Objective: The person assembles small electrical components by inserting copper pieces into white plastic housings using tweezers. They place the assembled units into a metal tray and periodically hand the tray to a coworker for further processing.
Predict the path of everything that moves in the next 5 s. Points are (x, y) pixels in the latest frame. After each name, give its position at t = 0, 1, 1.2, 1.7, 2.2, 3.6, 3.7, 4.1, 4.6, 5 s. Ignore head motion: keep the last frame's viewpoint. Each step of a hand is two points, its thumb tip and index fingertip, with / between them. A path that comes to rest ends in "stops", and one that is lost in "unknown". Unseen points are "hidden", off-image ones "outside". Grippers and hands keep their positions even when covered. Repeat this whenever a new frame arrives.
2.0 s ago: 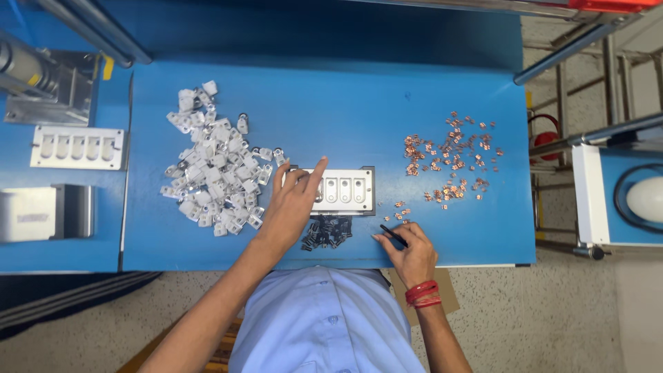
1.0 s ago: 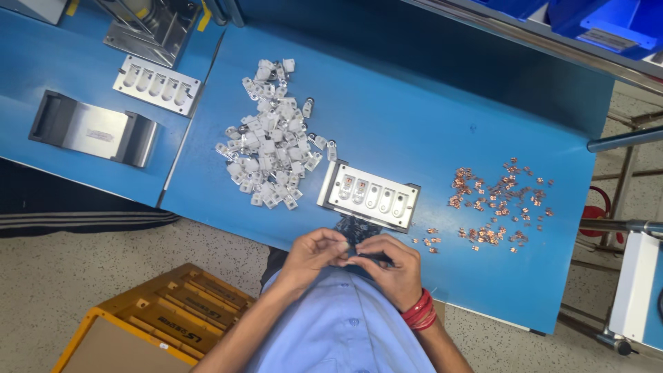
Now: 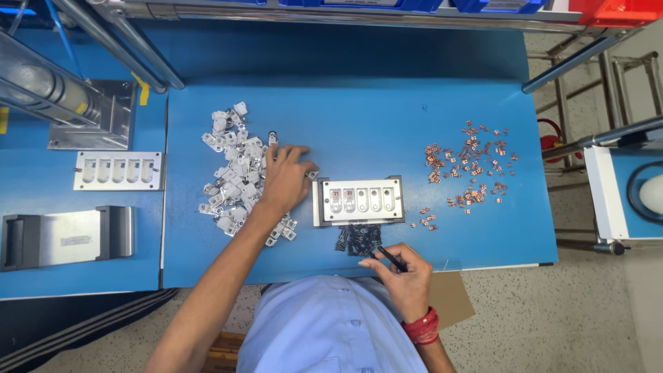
black tweezers: (392, 259) (405, 272) (395, 266) (422, 263) (408, 224) (351, 269) (350, 268) (366, 266) (379, 263) (390, 253)
white plastic housing: (312, 174) (368, 259) (368, 258) (357, 207) (352, 204) stops
white plastic housing: hidden hidden hidden hidden hidden hidden hidden hidden (271, 208) (322, 234)
left hand: (304, 178)/(313, 168) (377, 264)/(379, 247) (370, 268)/(378, 247) (360, 222)/(356, 202) (335, 268)/(332, 257) (342, 269)/(340, 266) (339, 269)/(338, 266) (293, 223)/(295, 209) (275, 215)/(267, 196) (333, 236)/(323, 225)
right hand: (366, 261)/(378, 257) (411, 282)/(413, 275) (399, 278)/(400, 271) (419, 264)/(421, 255) (398, 226)/(403, 214) (350, 273)/(349, 264) (347, 274)/(344, 264) (347, 272)/(348, 258) (362, 273)/(362, 259) (364, 264)/(364, 252)

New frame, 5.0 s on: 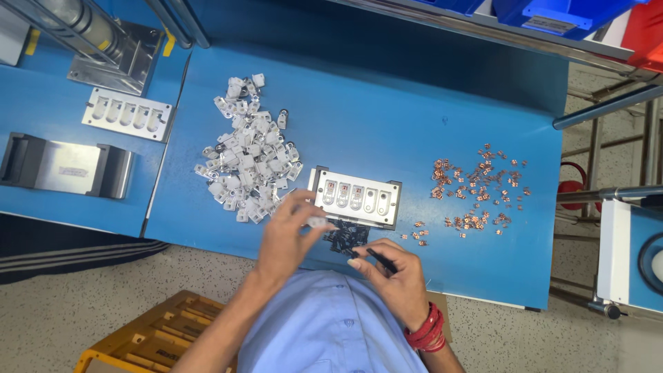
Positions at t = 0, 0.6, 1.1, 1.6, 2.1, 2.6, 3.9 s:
black tweezers: (381, 260) (395, 270) (385, 267) (434, 280) (412, 249) (365, 256) (391, 261)
white plastic housing: (319, 223) (350, 252) (357, 243) (369, 203) stops
left hand: (330, 227)/(323, 214) (361, 259)/(365, 244) (357, 255)/(369, 236) (351, 225)/(355, 215) (324, 251)/(321, 242) (337, 238)/(341, 240) (339, 255)/(330, 251)
right hand: (352, 264)/(356, 252) (391, 279)/(390, 268) (389, 283)/(395, 276) (426, 274)/(422, 264) (396, 246)/(406, 240) (351, 254)/(351, 241) (357, 262)/(369, 259)

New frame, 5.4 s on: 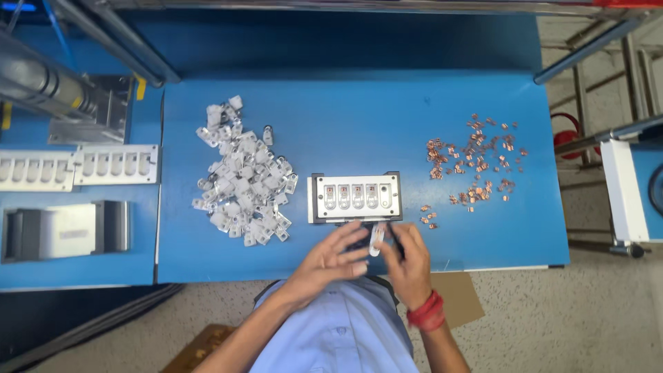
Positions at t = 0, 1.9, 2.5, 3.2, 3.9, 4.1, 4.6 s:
black tweezers: (395, 240) hidden hidden (428, 242) (421, 239) (382, 257) (308, 284)
five-slot metal tray: (357, 196) (11, 208) hidden hidden hidden hidden hidden
five-slot metal tray: (116, 164) (116, 164) (223, 176) (352, 192) (348, 219) stops
white plastic housing: (357, 196) (12, 207) hidden hidden hidden hidden hidden
white plastic housing: (372, 195) (33, 205) hidden hidden hidden hidden hidden
white plastic housing: (377, 238) (69, 203) hidden hidden hidden hidden hidden
left hand: (358, 267)/(357, 223) (140, 188)/(107, 163) unknown
right hand: (380, 243)/(386, 228) (357, 168)/(362, 161) (398, 225)/(400, 222) (416, 236)/(421, 230) (403, 243)/(405, 234) (358, 267)/(365, 256) (293, 282)/(297, 268)

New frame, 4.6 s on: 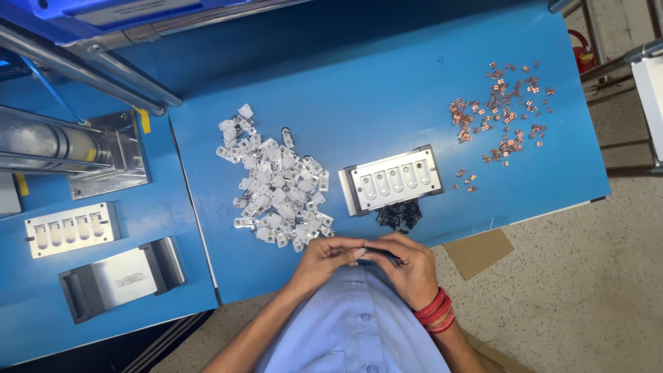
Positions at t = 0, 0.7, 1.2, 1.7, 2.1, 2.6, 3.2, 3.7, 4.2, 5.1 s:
black tweezers: (383, 254) (377, 259) (443, 228) (495, 217) (485, 263) (488, 317) (530, 251) (515, 222) (542, 270) (441, 299)
white plastic housing: hidden hidden (342, 222) (449, 236) (433, 253) (405, 215) (397, 209) stops
left hand: (355, 255)/(362, 245) (353, 257)/(353, 242) (350, 231)/(338, 224) (465, 242)/(458, 224) (449, 262)/(449, 239) (414, 237)/(409, 215) (416, 268)/(417, 250) (420, 258)/(408, 250) (475, 263)/(480, 256) (363, 251)/(350, 246)
right hand: (368, 255)/(368, 240) (365, 270)/(365, 253) (427, 255)/(428, 240) (482, 230)/(475, 223) (503, 280)/(511, 276) (474, 313)/(484, 305) (512, 249)/(510, 238) (500, 230)/(508, 222) (511, 277)/(519, 264) (416, 299)/(426, 293)

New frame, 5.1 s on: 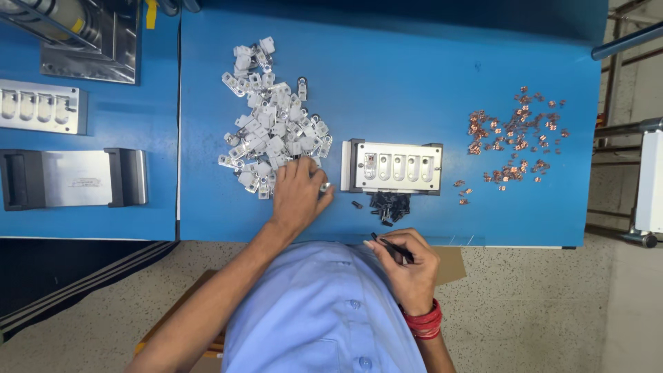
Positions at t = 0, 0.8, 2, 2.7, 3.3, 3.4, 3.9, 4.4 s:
black tweezers: (394, 248) (494, 216) (478, 235) (489, 195) (513, 224) (513, 227) (427, 241) (388, 235)
white plastic housing: (323, 186) (438, 215) (390, 171) (389, 166) stops
small black plastic insert: hidden hidden hidden hidden (466, 230) (469, 234) (405, 243) (365, 239)
left hand: (333, 191)/(322, 182) (456, 227)/(456, 201) (402, 182)/(401, 162) (374, 216)/(372, 202) (458, 239)/(454, 227) (462, 240)/(459, 228) (400, 248)/(399, 232) (322, 212)/(325, 199)
right hand: (371, 242)/(381, 240) (469, 226)/(474, 218) (482, 242)/(490, 237) (473, 197)/(479, 182) (498, 239)/(498, 222) (494, 249)/(498, 230) (404, 259)/(416, 241) (357, 253)/(376, 242)

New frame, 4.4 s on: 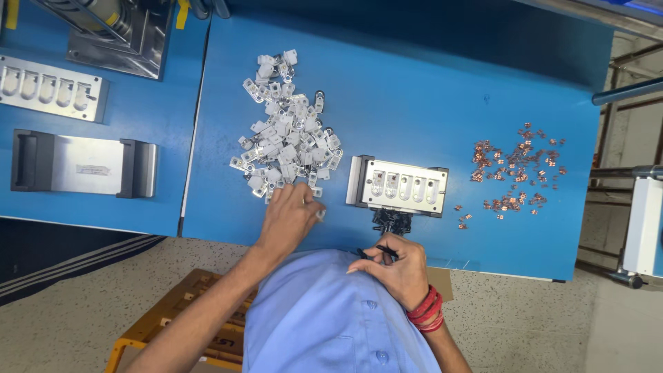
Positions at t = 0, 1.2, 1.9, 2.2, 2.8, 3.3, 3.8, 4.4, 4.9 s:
black tweezers: (384, 251) (515, 266) (446, 289) (475, 276) (491, 216) (453, 256) (413, 250) (475, 260) (490, 274)
white plastic housing: (318, 213) (434, 214) (399, 193) (409, 188) stops
white plastic housing: hidden hidden hidden hidden hidden hidden (320, 199) (430, 247) (431, 250)
left hand: (321, 222)/(326, 209) (447, 230)/(446, 210) (406, 203)/(409, 182) (398, 244)/(400, 233) (405, 245)/(399, 232) (409, 241)/(417, 243) (326, 206)/(325, 194) (441, 253)/(442, 236) (441, 254)/(447, 235)
right hand: (352, 266)/(372, 257) (509, 276)/(518, 267) (441, 289)/(448, 279) (466, 266)/(463, 257) (473, 225)/(482, 214) (435, 258)/(439, 245) (386, 254)/(395, 243) (460, 260)/(462, 252) (480, 275)/(483, 268)

